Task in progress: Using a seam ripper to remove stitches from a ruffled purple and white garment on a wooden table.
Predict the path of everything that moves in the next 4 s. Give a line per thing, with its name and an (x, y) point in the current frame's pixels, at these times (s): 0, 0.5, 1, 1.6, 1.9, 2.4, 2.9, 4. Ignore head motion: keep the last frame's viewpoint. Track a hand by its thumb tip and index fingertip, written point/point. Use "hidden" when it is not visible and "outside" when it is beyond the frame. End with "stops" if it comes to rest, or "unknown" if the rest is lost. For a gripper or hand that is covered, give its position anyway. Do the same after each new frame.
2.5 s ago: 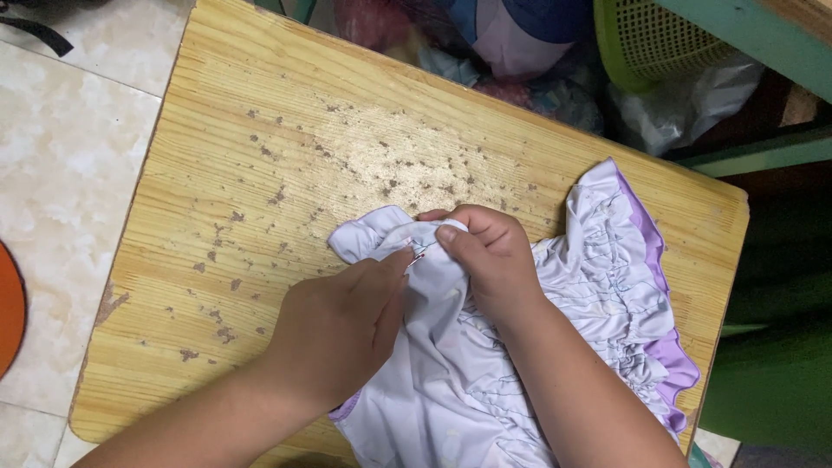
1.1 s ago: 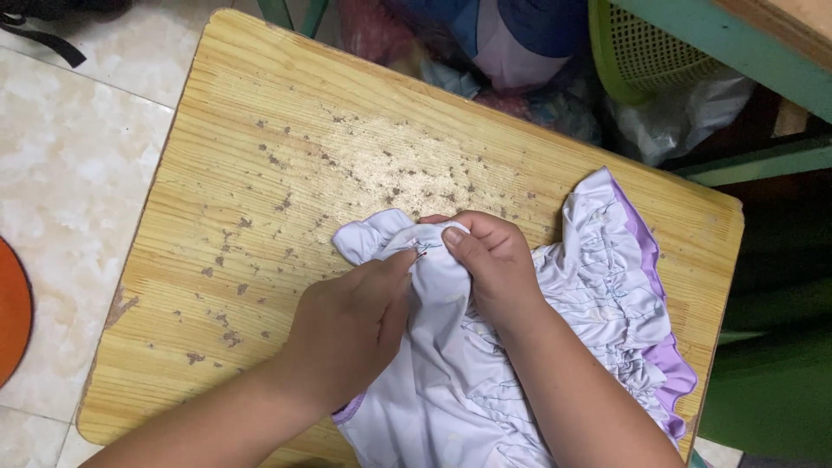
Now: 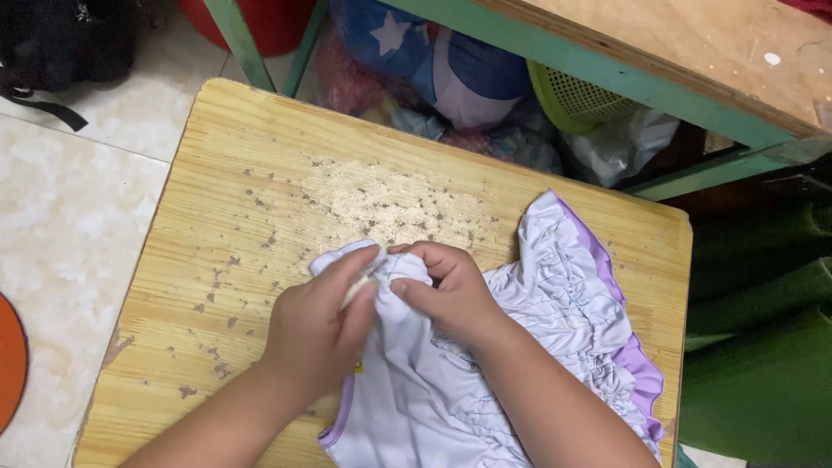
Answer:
white-handled seam ripper: (358, 287) (358, 277) (276, 122) (382, 197) (389, 248) (370, 244) (361, 276) (362, 277)
left hand: (373, 289)/(374, 259) (367, 276)/(366, 276) (341, 235)/(343, 260) (413, 193)/(377, 200) (393, 252)/(398, 253) (379, 253)/(379, 265) (395, 284)/(382, 289) (391, 277)/(394, 277)
right hand: (394, 283)/(395, 274) (393, 286)/(391, 278) (405, 266)/(407, 262) (406, 268)/(412, 269) (403, 268)/(406, 265) (403, 266)/(404, 264) (417, 261)/(418, 260) (425, 242)/(418, 237)

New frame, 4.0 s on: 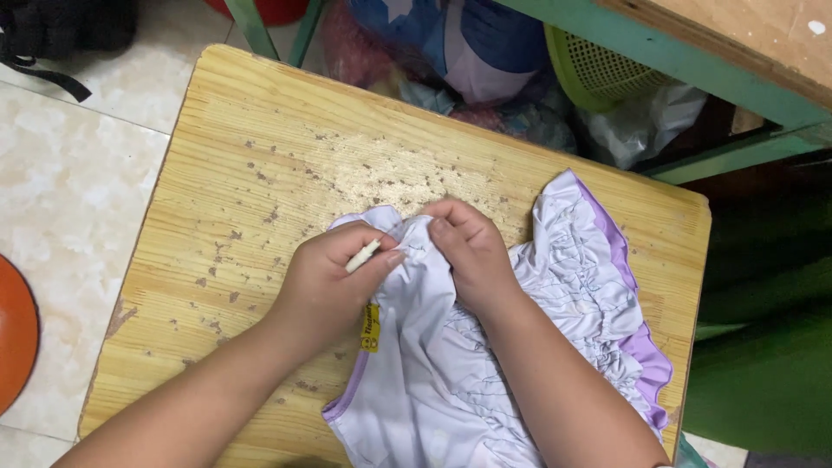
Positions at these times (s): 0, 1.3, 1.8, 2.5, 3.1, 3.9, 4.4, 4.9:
white-handled seam ripper: (365, 254) (355, 253) (352, 266) (352, 242) (331, 240) (362, 244) (362, 241) (341, 223)
left hand: (395, 254)/(399, 254) (371, 250)/(369, 260) (374, 257)/(365, 268) (376, 253)/(384, 252) (364, 247)/(371, 245) (381, 248)/(393, 249) (381, 249)/(389, 246) (368, 233)/(378, 222)
right hand: (431, 219)/(424, 214) (418, 242)/(423, 257) (415, 256)/(420, 269) (419, 255)/(421, 268) (452, 214)/(449, 223) outside outside (391, 263)/(396, 260)

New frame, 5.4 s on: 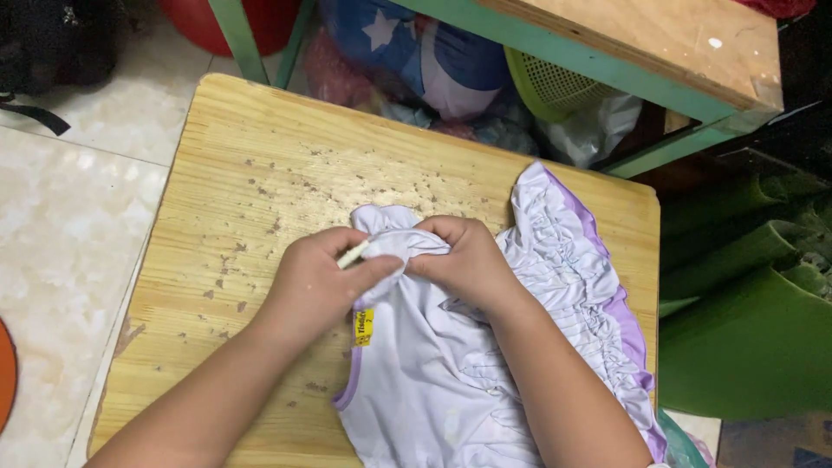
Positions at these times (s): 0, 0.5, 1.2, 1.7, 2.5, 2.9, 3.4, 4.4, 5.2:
white-handled seam ripper: (354, 254) (341, 232) (393, 282) (350, 255) (356, 261) (388, 277) (386, 278) (384, 263) (386, 260)
left hand: (398, 262)/(383, 256) (359, 230)/(369, 244) (405, 293)/(416, 275) (384, 261)/(367, 221) (379, 260)/(382, 275) (379, 288)/(389, 269) (376, 291)/(389, 271) (381, 273)/(389, 256) (385, 266)/(396, 255)
right hand: (401, 268)/(405, 243) (394, 277)/(404, 274) (440, 220)/(427, 231) (418, 260)/(418, 266) (388, 301)/(398, 292) (404, 296)/(409, 284) (420, 262)/(417, 282) (404, 291)/(411, 289) (395, 291)/(392, 284)

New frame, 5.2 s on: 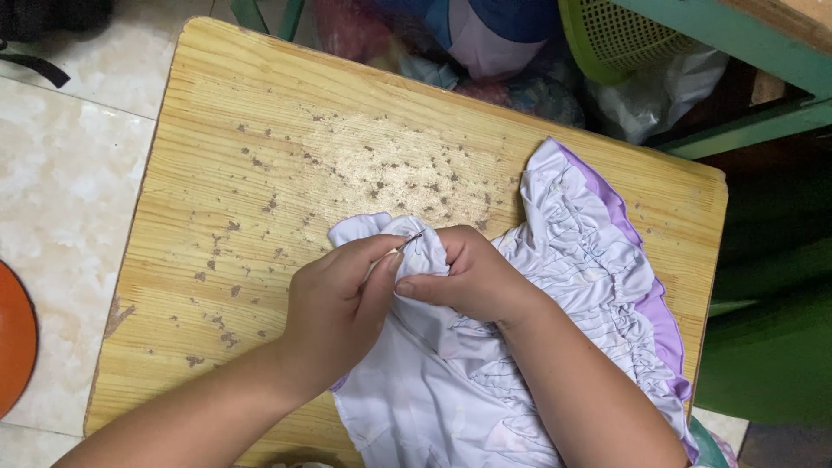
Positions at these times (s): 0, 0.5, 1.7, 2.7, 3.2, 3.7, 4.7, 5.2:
white-handled seam ripper: (391, 252) (394, 256) (400, 258) (388, 266) (382, 270) (382, 274) (379, 269) (358, 293)
left hand: (389, 259)/(403, 247) (375, 276)/(394, 250) (367, 286)/(398, 254) (336, 230)/(359, 206) (394, 272)/(404, 259) (376, 276)/(398, 253) (366, 270)/(384, 257) (372, 300)/(393, 297)
right hand: (402, 283)/(399, 275) (403, 283)/(404, 259) (421, 250)/(420, 253) (403, 268)/(420, 275) (406, 266)/(412, 264) (405, 266)/(413, 265) (404, 269)/(409, 263) (421, 220)/(426, 234)

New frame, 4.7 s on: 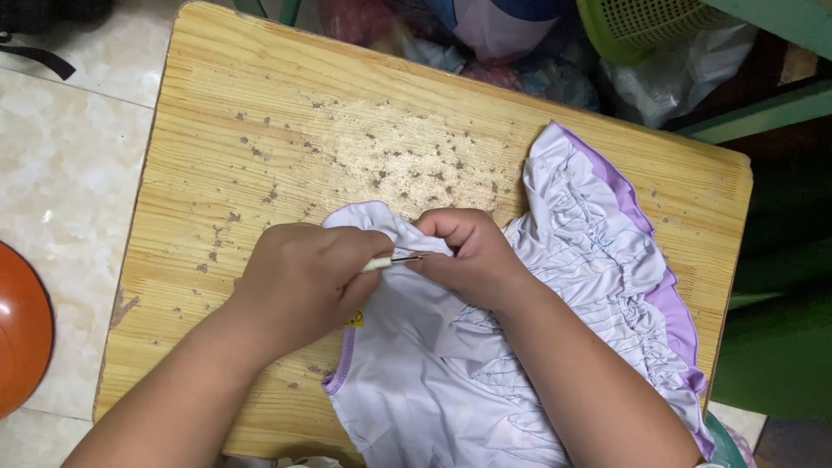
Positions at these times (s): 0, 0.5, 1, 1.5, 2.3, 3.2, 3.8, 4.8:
ruffled purple and white garment: (494, 338) (497, 336) (497, 339) (508, 323) (499, 332) (498, 327) (491, 330) (493, 332)
white-handled seam ripper: (381, 263) (358, 287) (333, 229) (279, 180) (339, 217) (335, 223) (356, 238) (327, 229)
left hand: (368, 263)/(385, 250) (373, 295)/(394, 292) (371, 247)/(376, 248) (322, 181)/(336, 165) (375, 224)/(389, 218) (369, 231)/(387, 179) (396, 264)/(393, 207) (370, 236)/(350, 202)
right hand: (407, 262)/(412, 256) (425, 211)/(429, 226) (427, 255)/(405, 209) (427, 237)/(433, 222) (411, 259)/(406, 230) (434, 223)/(428, 187) (393, 243)/(397, 219) (404, 268)/(401, 221)

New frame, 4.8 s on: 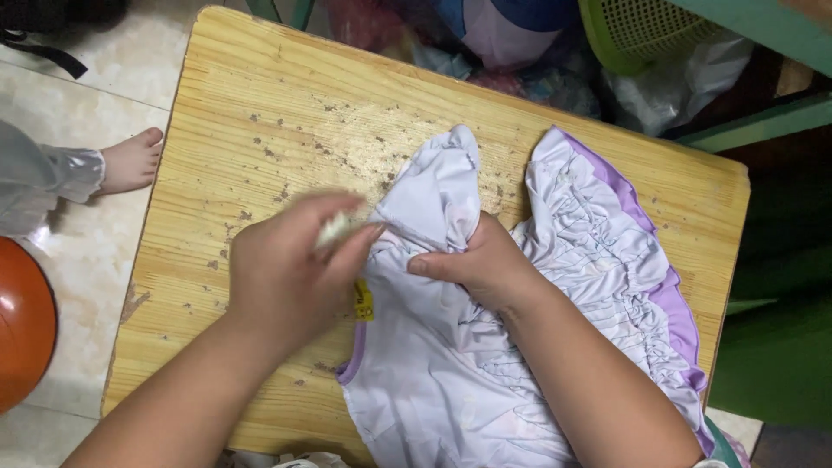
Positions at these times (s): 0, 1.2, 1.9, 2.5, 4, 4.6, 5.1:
white-handled seam ripper: (338, 227) (364, 253) (407, 270) (392, 265) (357, 232) (358, 242) (362, 233)
left hand: (379, 235)/(361, 202) (378, 255)/(394, 254) (390, 279)/(404, 261) (397, 268)/(401, 236) (404, 253)/(400, 214) (398, 253)/(374, 273) (390, 233)/(380, 234)
right hand: (410, 267)/(407, 222) (415, 254)/(413, 223) (423, 245)/(420, 217) (425, 240)/(428, 208) (421, 255)/(424, 216) (426, 253)/(421, 226) (420, 262)/(418, 215)

